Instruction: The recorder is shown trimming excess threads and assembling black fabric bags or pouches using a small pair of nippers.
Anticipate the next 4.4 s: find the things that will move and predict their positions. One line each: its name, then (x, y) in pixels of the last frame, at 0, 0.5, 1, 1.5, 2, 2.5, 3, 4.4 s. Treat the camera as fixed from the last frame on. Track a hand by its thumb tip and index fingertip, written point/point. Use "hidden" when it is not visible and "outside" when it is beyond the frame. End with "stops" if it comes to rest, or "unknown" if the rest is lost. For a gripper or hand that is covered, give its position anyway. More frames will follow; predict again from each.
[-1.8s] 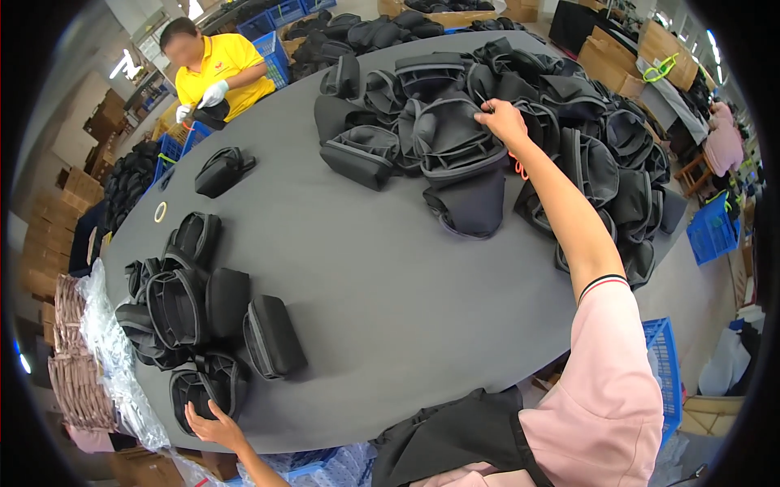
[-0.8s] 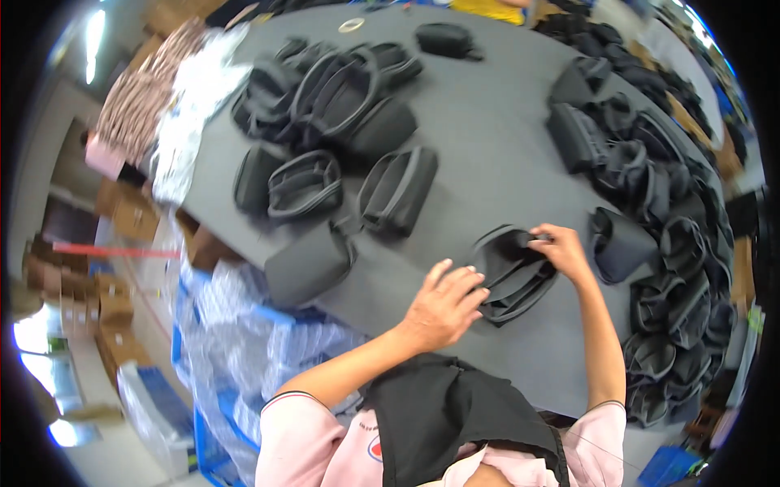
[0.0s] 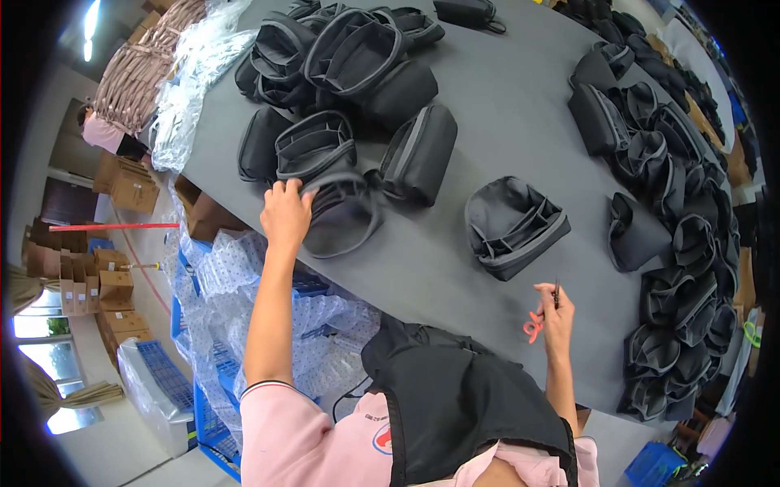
black zip pouch with grey trim: (516, 226) (516, 226) (507, 254) (500, 273) (459, 258) (464, 256) stops
black zip pouch with grey trim: (339, 215) (379, 195) (374, 201) stops
small thread nippers with orange cord: (556, 298) (547, 304) (568, 314) (551, 311) (527, 286) (524, 295) (520, 293) (528, 297)
left hand: (319, 197)/(301, 183) (405, 207)/(410, 200) (532, 304)/(514, 282) (518, 301)/(522, 291) (501, 287)/(485, 275) (499, 287)/(487, 284) (505, 286)/(500, 274) (503, 295)/(494, 285)
right hand: (546, 287)/(537, 290) (539, 298)/(528, 295) (561, 299)/(556, 284) (541, 305)/(542, 299) (510, 287)/(508, 287) (509, 293)/(512, 285) (517, 299)/(518, 285) (530, 308)/(536, 293)

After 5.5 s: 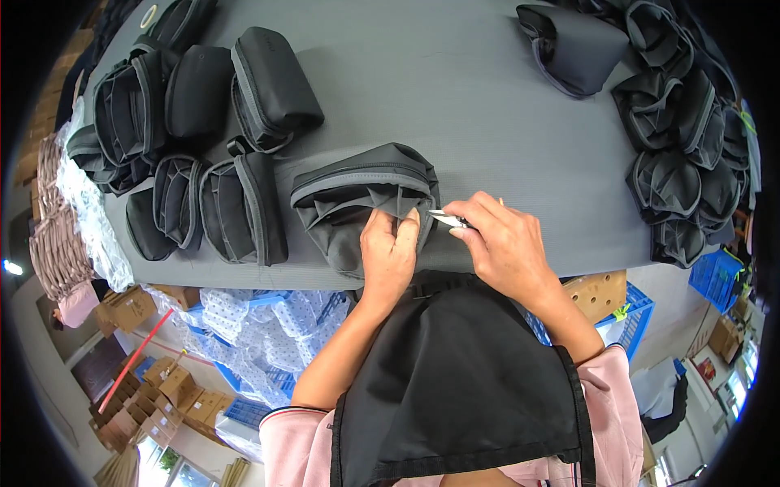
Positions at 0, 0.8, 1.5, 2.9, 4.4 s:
black zip pouch with grey trim: (364, 207) (366, 203) (368, 200) (373, 198) (381, 200)
small thread nippers with orange cord: (453, 220) (454, 234) (450, 250) (450, 245) (474, 235)
left hand: (410, 214)/(412, 211) (414, 204)/(412, 215) (422, 199)/(413, 212) (433, 197)/(419, 209) (436, 246)/(428, 229)
right hand: (464, 226)/(455, 211) (454, 242)/(451, 223) (455, 258)/(452, 240) (456, 252)/(453, 234) (468, 238)/(475, 213)

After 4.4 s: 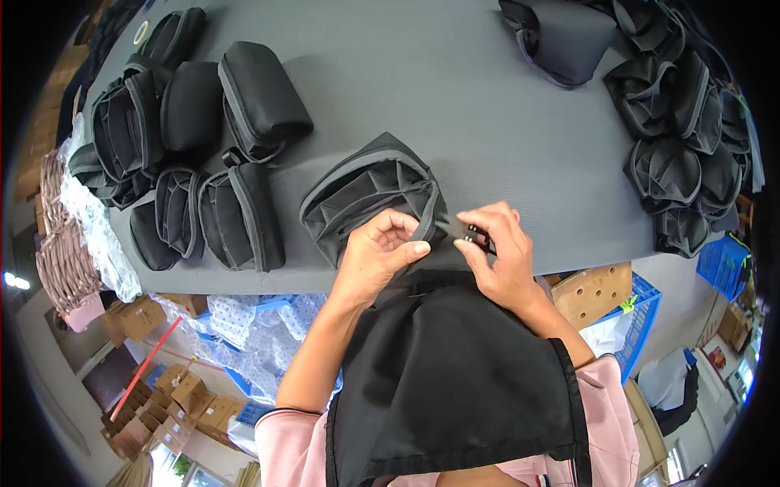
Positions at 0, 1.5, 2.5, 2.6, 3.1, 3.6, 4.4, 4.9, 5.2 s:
black zip pouch with grey trim: (372, 202) (385, 226) (369, 187) (362, 184) (358, 207) (361, 205) (365, 202) stops
small thread nippers with orange cord: (466, 234) (460, 232) (449, 197) (447, 174) (435, 155) (439, 171) (454, 196) (438, 190) (438, 190)
left hand: (427, 246)/(420, 229) (421, 241)/(421, 260) (369, 141)/(383, 143) (404, 193)/(398, 194) (418, 214)/(402, 183) (404, 173)/(399, 176) (416, 168)/(403, 172) stops
right hand: (459, 237)/(465, 212) (458, 242)/(455, 225) (423, 198)/(437, 181) (423, 176)/(430, 168) (417, 169)/(420, 162) (422, 192)/(418, 179) (448, 201)/(450, 182) (442, 197)/(439, 179) (446, 199)/(444, 182)

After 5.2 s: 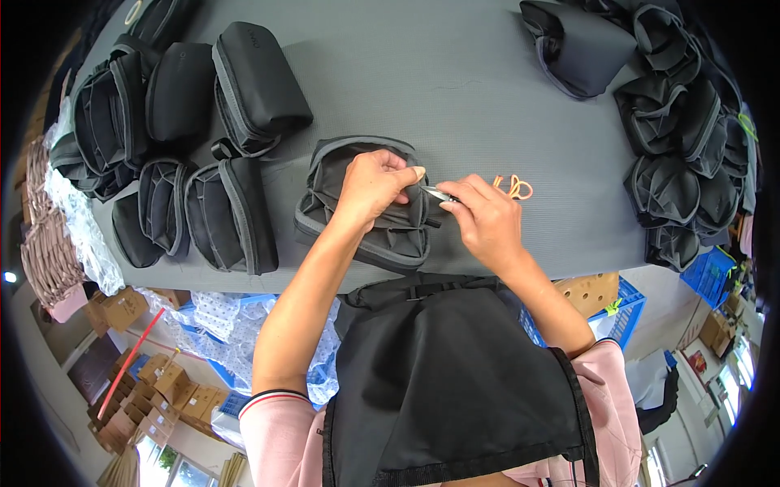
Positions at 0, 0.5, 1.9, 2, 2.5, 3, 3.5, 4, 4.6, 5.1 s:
black zip pouch with grey trim: (366, 202) (350, 201) (366, 209) (366, 209) (367, 207) (367, 206) (367, 207) (367, 207) (367, 210) (370, 213)
small thread nippers with orange cord: (444, 196) (428, 184) (450, 195) (446, 200) (442, 199) (439, 201) (439, 200) (442, 199) (459, 178) (404, 170)
left hand: (420, 170)/(407, 173) (416, 219)/(381, 204) (410, 181)/(398, 187) (410, 181)/(397, 188) (410, 181)/(396, 188) (410, 181)/(396, 188) (411, 180)/(397, 188) (411, 180)/(398, 187) (411, 181)/(393, 193) (425, 202)/(409, 199)
right hand: (451, 205)/(450, 188) (413, 196)/(420, 195) (444, 204)/(439, 189) (452, 207)/(442, 188) (455, 206)/(443, 191) (453, 209)/(439, 193) (455, 207)/(437, 191) (447, 208)/(443, 192) (446, 181)/(449, 166) (416, 172)/(423, 160)

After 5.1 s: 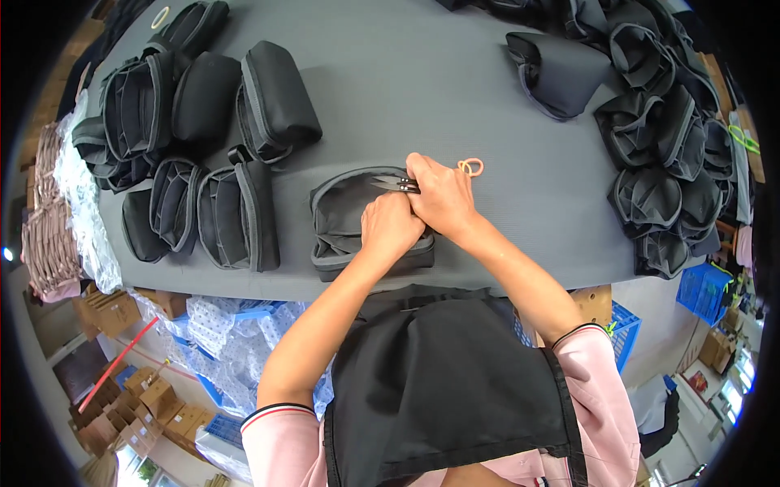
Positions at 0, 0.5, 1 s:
black zip pouch with grey trim: (369, 223) (401, 234) (403, 241)
small thread nippers with orange cord: (401, 184) (464, 205) (451, 216)
left hand: (419, 215)/(405, 212) (438, 225)/(438, 203) (444, 237)/(439, 219)
right hand: (411, 186)/(418, 175) (460, 215)/(462, 194) (459, 224)/(457, 206)

